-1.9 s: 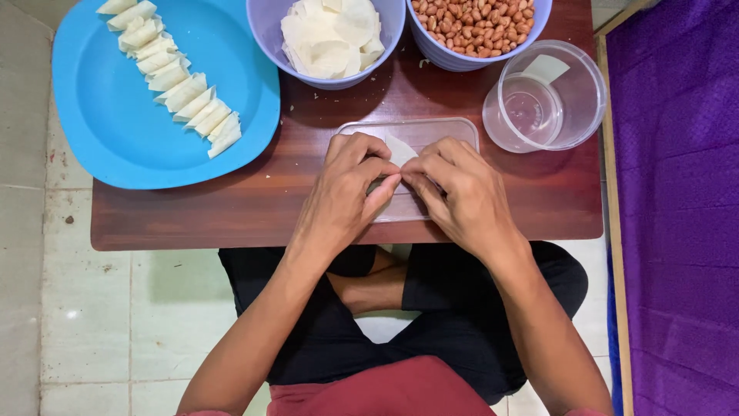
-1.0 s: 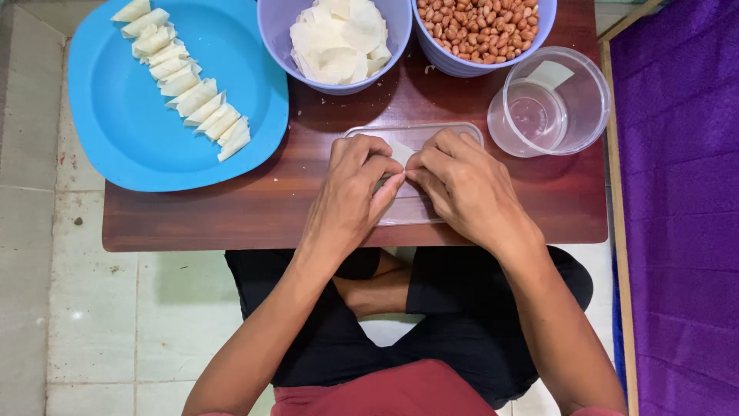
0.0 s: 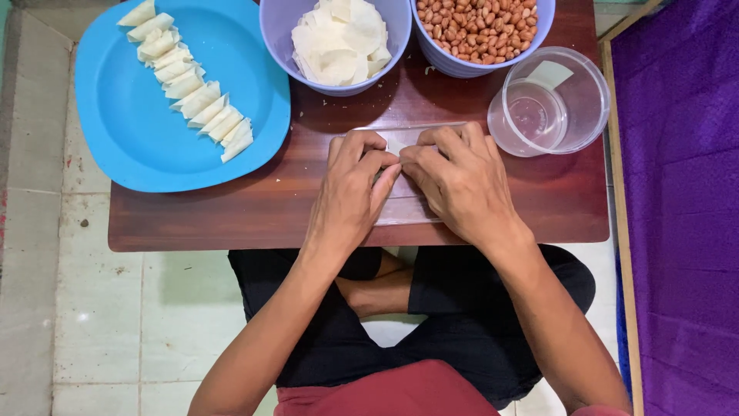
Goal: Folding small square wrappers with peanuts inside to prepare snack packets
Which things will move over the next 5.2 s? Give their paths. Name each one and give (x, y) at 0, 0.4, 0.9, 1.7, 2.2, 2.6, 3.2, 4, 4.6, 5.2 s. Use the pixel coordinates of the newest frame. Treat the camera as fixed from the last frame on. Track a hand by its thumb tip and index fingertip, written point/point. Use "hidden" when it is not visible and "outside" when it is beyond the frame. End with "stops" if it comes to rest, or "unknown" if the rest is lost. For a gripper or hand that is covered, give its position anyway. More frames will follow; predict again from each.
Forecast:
small white wrapper for a peanut roll: (400, 163) (401, 165) (391, 166) (380, 160) (384, 160) (383, 152) (465, 154) (498, 133) (504, 145) (508, 153)
left hand: (398, 167)/(394, 164) (364, 151)/(379, 136) (389, 168)/(394, 154) (395, 167)/(373, 156) (388, 166)/(378, 164) (386, 162)/(382, 140) (472, 168)/(456, 148) (508, 138)/(503, 122) (514, 151)/(493, 109) (516, 160)/(497, 117)
right hand: (408, 162)/(410, 159) (413, 159)/(407, 164) (399, 158)/(401, 153) (398, 165)/(382, 163) (400, 169)/(384, 162) (398, 164)/(382, 153) (486, 161)/(478, 162) (596, 101)/(544, 121) (640, 184)/(538, 147) (567, 200)/(525, 156)

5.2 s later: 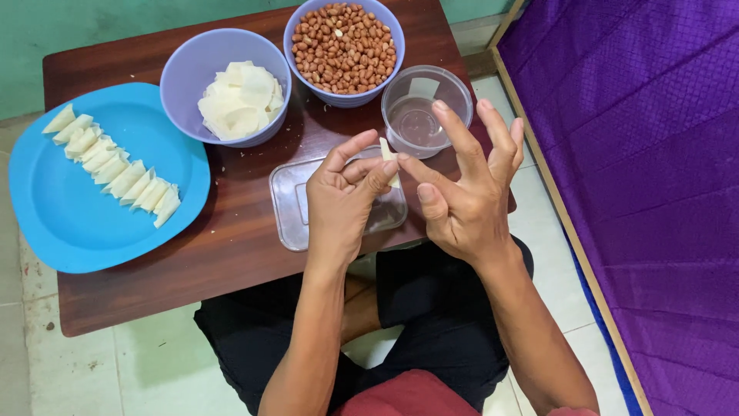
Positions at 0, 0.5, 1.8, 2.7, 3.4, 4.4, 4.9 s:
small white wrapper for a peanut roll: (390, 162) (390, 166) (389, 210) (384, 205) (311, 202) (67, 156) (87, 151)
left hand: (394, 165)/(376, 135) (396, 173)/(378, 143) (409, 228)/(397, 181) (395, 206)/(396, 193) (318, 204)/(317, 190) (66, 161)/(68, 159) (82, 161)/(78, 165)
right hand: (424, 187)/(395, 161) (434, 169)/(423, 155) (399, 217)/(388, 209) (394, 207)/(392, 198) (324, 211)/(322, 204) (74, 150)/(69, 148) (97, 140)/(94, 142)

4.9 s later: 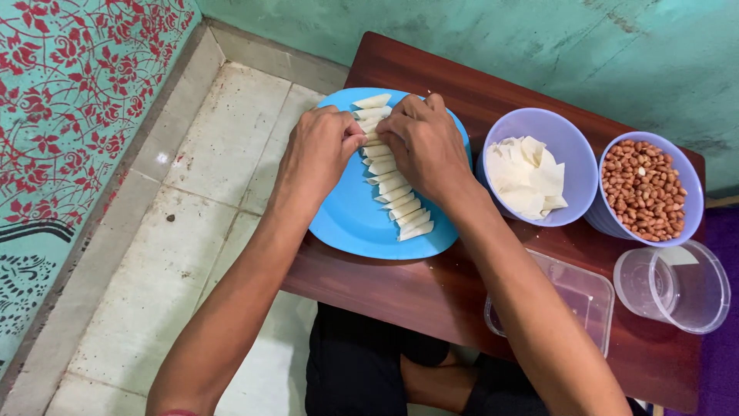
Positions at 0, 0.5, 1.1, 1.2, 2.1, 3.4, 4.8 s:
small white wrapper for a peanut roll: (371, 136) (385, 140) hidden hidden hidden hidden hidden
small white square wrapper: hidden hidden hidden hidden (606, 169) (607, 185) (582, 200)
left hand: (358, 140)/(355, 142) (374, 143)/(372, 133) (510, 183)/(510, 178) (511, 178)/(510, 175) (594, 156)/(575, 141) (594, 196)/(600, 185) (592, 185)/(597, 185)
right hand: (386, 134)/(383, 133) (402, 132)/(396, 137) (539, 191)/(536, 186) (558, 183)/(551, 177) (622, 172)/(631, 152) (620, 190)/(609, 186) (599, 185)/(597, 181)

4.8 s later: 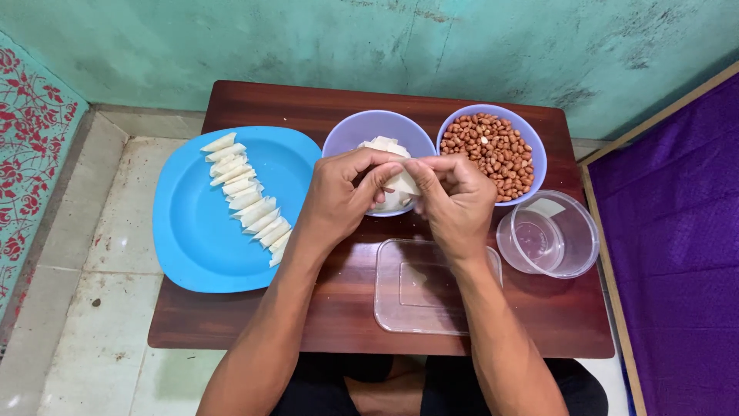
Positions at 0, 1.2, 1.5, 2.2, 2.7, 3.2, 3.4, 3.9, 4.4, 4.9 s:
small white square wrapper: (402, 179) (398, 172) (400, 175) (415, 187) (408, 174) (410, 180) (409, 201) (419, 192) (405, 190) (419, 231)
left hand: (397, 164)/(404, 163) (385, 160)/(402, 152) (388, 164)/(405, 146) (407, 180)/(408, 175) (397, 171)/(394, 174) (401, 172)/(405, 170) (413, 179)/(411, 190) (421, 178)/(404, 200) (396, 165)/(393, 194) (412, 207)/(395, 235)
right hand: (413, 162)/(417, 158) (414, 169)/(415, 163) (424, 170)/(419, 165) (429, 157)/(414, 175) (414, 175)/(415, 161) (439, 161)/(419, 181) (440, 164)/(428, 194) (451, 167)/(426, 196) (437, 168)/(423, 198) (446, 212)/(444, 239)

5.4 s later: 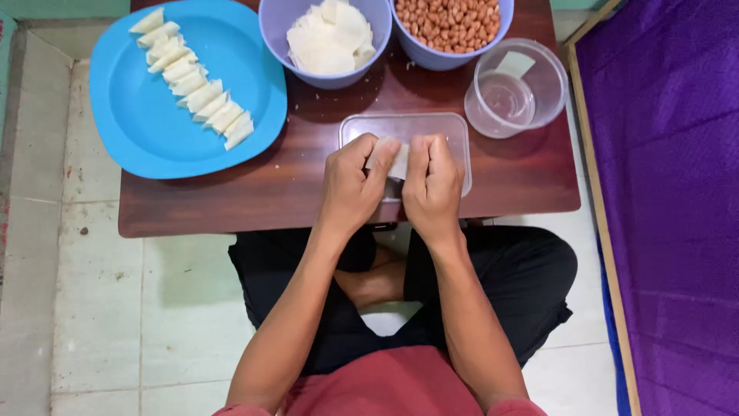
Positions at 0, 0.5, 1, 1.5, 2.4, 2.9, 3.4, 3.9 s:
small white square wrapper: (396, 159) (397, 167) (397, 165) (394, 140) (394, 153) (401, 151) stops
left hand: (392, 143)/(379, 169) (388, 148)/(381, 174) (387, 145)/(373, 174) (357, 134)/(354, 111) (369, 138)/(376, 125) outside outside outside
right hand: (421, 138)/(417, 165) (417, 150)/(414, 132) (417, 156)/(414, 141) (416, 144)/(416, 129) (408, 155)/(403, 152) (476, 36)/(467, 18) (431, 14)/(430, 3) (422, 6)/outside

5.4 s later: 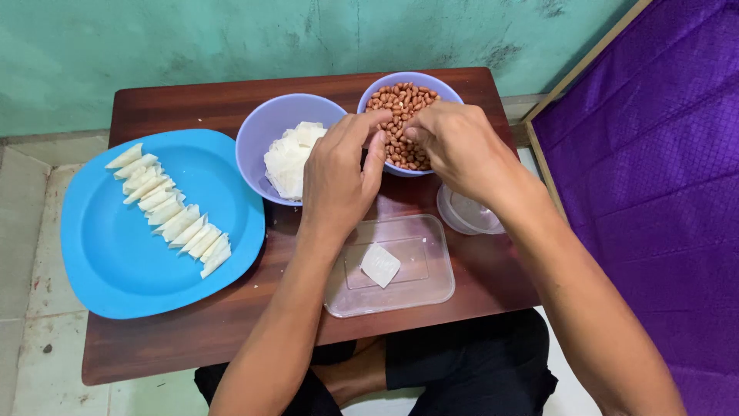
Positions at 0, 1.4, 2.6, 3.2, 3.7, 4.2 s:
small white square wrapper: (380, 266) (381, 261) (379, 260) (377, 255) (377, 252) (381, 250)
left hand: (381, 134)/(393, 114) (378, 284)/(379, 281) (378, 281)/(376, 276) (375, 274)/(372, 273) (376, 269)/(372, 268) (376, 265)/(374, 261)
right hand: (414, 134)/(415, 139) (390, 280)/(387, 277) (388, 285)/(384, 278) (386, 274)/(385, 271) (384, 273)/(384, 270) (387, 265)/(388, 264)

